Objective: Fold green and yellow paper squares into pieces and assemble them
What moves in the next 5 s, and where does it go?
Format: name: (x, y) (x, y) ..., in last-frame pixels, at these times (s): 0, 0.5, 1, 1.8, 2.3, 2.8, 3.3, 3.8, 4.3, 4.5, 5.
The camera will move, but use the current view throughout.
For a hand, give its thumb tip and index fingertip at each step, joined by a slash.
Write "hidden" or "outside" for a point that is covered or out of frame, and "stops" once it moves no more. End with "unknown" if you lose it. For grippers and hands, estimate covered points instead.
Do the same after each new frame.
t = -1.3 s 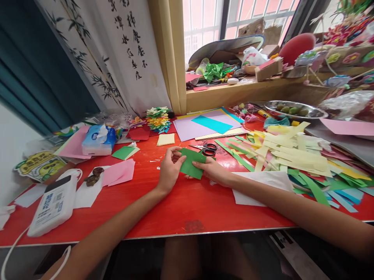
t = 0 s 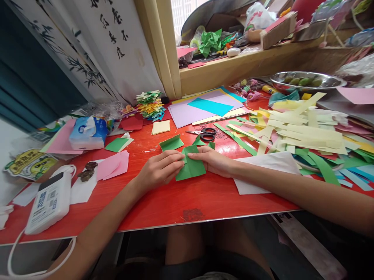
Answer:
green paper square: (191, 164) (191, 165) (192, 166) (191, 170) (189, 175) (192, 160) (192, 159) (188, 164) (187, 169) stops
left hand: (178, 168)/(185, 165) (179, 168)/(185, 166) (181, 169)/(186, 167) (183, 158)/(183, 153) (184, 160)/(183, 150) (183, 157)/(182, 148) (182, 156)/(183, 153) (181, 155)/(179, 158) stops
right hand: (187, 155)/(182, 156) (187, 156)/(183, 157) (187, 160)/(190, 161) (187, 165)/(185, 169) (185, 170)/(194, 174) (187, 154)/(192, 158) (188, 154)/(190, 158) (193, 151)/(183, 150) (188, 157)/(178, 154) (188, 158)/(181, 157) (188, 156)/(183, 154)

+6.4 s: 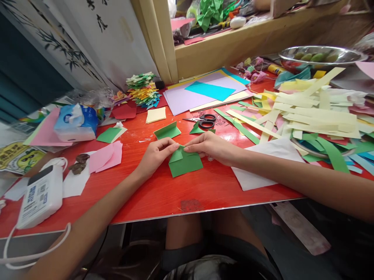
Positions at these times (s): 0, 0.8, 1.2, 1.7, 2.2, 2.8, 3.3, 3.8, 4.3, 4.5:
green paper square: (185, 162) (187, 157) (185, 137) (188, 142) (186, 144) (184, 153) (187, 152) stops
left hand: (180, 145)/(178, 152) (177, 141)/(173, 146) (173, 138)/(170, 141) (183, 150)/(177, 151) (181, 146)/(175, 148) (177, 144)/(176, 150) (178, 144)/(178, 150) stops
right hand: (184, 150)/(182, 153) (185, 140)/(193, 147) (185, 140)/(184, 137) (187, 148)/(184, 139) (189, 138)/(182, 133) (185, 146)/(176, 145) (186, 142)/(177, 140) (186, 144)/(180, 141) (185, 142)/(181, 145) (185, 142)/(182, 146)

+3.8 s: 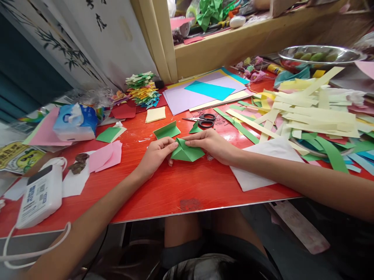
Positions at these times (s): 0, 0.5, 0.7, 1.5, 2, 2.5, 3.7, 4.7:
green paper square: (187, 152) (187, 152) (187, 152) (189, 158) (189, 158) (182, 144) (183, 138) (183, 148)
left hand: (179, 143)/(178, 149) (180, 144)/(178, 149) (180, 145)/(178, 149) (181, 146)/(178, 153) (181, 146)/(179, 152) (170, 136)/(169, 141) (181, 148)/(177, 151) (178, 146)/(173, 149)
right hand: (186, 143)/(179, 140) (185, 141)/(181, 144) (185, 142)/(181, 145) (185, 148)/(180, 149) (185, 147)/(182, 151) (188, 131)/(188, 141) (185, 145)/(183, 149) (183, 144)/(184, 151)

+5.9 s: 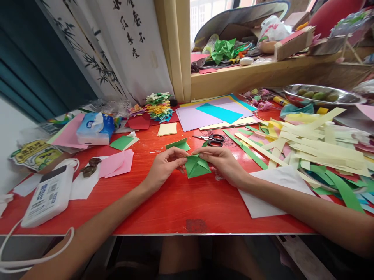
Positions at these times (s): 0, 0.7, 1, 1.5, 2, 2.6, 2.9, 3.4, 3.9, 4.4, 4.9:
green paper square: (196, 166) (193, 166) (187, 164) (199, 170) (202, 169) (200, 168) (197, 167) (198, 169) (199, 169) (198, 172) (198, 176)
left hand: (188, 159)/(188, 156) (187, 160)/(191, 154) (183, 156)/(188, 151) (189, 168)/(199, 158) (190, 171)/(202, 162) (190, 164)/(196, 164) (190, 163)/(193, 153) (189, 166)/(198, 156) (190, 168)/(200, 164) (191, 163)/(197, 157) (194, 168)/(198, 158)
right hand: (200, 154)/(193, 152) (198, 155)/(190, 152) (196, 157)/(198, 167) (199, 154)/(199, 164) (198, 153)/(202, 165) (198, 153)/(201, 164) (198, 155)/(197, 165) (198, 156)/(195, 165) (198, 156)/(196, 165) (196, 161)/(196, 169) (195, 164)/(200, 173)

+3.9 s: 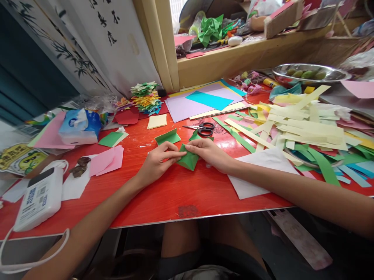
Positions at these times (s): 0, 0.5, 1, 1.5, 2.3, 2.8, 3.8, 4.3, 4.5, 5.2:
green paper square: (188, 159) (187, 162) (188, 166) (190, 163) (187, 160) (187, 164) (188, 157) (189, 154) (182, 147) (183, 147)
left hand: (179, 158)/(189, 154) (180, 153)/(185, 147) (182, 158)/(186, 148) (185, 160)/(186, 147) (181, 152)/(181, 148) (183, 155)/(179, 157) (182, 156)/(185, 152) (183, 157)/(182, 152) (177, 151)/(176, 141) (174, 148)/(179, 147)
right hand: (186, 146)/(185, 155) (184, 150)/(186, 159) (183, 154)/(189, 162) (184, 150)/(187, 158) (184, 147)/(190, 156) (183, 151)/(192, 159) (186, 144)/(191, 152) (186, 140)/(190, 151) (186, 142)/(188, 149) (191, 145)/(187, 145)

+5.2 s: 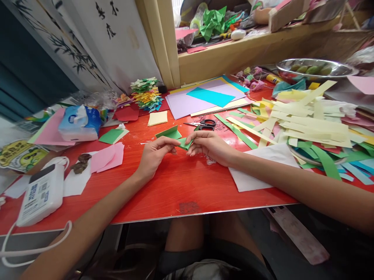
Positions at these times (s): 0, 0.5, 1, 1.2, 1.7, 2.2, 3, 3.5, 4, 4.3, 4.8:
green paper square: (184, 144) (186, 144) (183, 145) (179, 156) (186, 146) (181, 144) (181, 146) (181, 147) (181, 150) (181, 150) (181, 154)
left hand: (175, 145)/(180, 144) (176, 147)/(182, 145) (182, 150)/(180, 144) (181, 149)/(177, 152) (176, 146)/(176, 153) (177, 146)/(178, 139) (175, 147)/(180, 145) (178, 148)/(180, 147) (180, 149)/(180, 146) (181, 150)/(179, 148) (183, 153)/(182, 145)
right hand: (192, 141)/(188, 142) (186, 143)/(181, 137) (183, 153)/(187, 156) (182, 157)/(188, 161) (187, 141)/(187, 148) (186, 143)/(186, 141) (186, 143)/(183, 142) (186, 147)/(185, 145) (186, 148)/(182, 143) (183, 148)/(184, 151) (184, 145)/(186, 148)

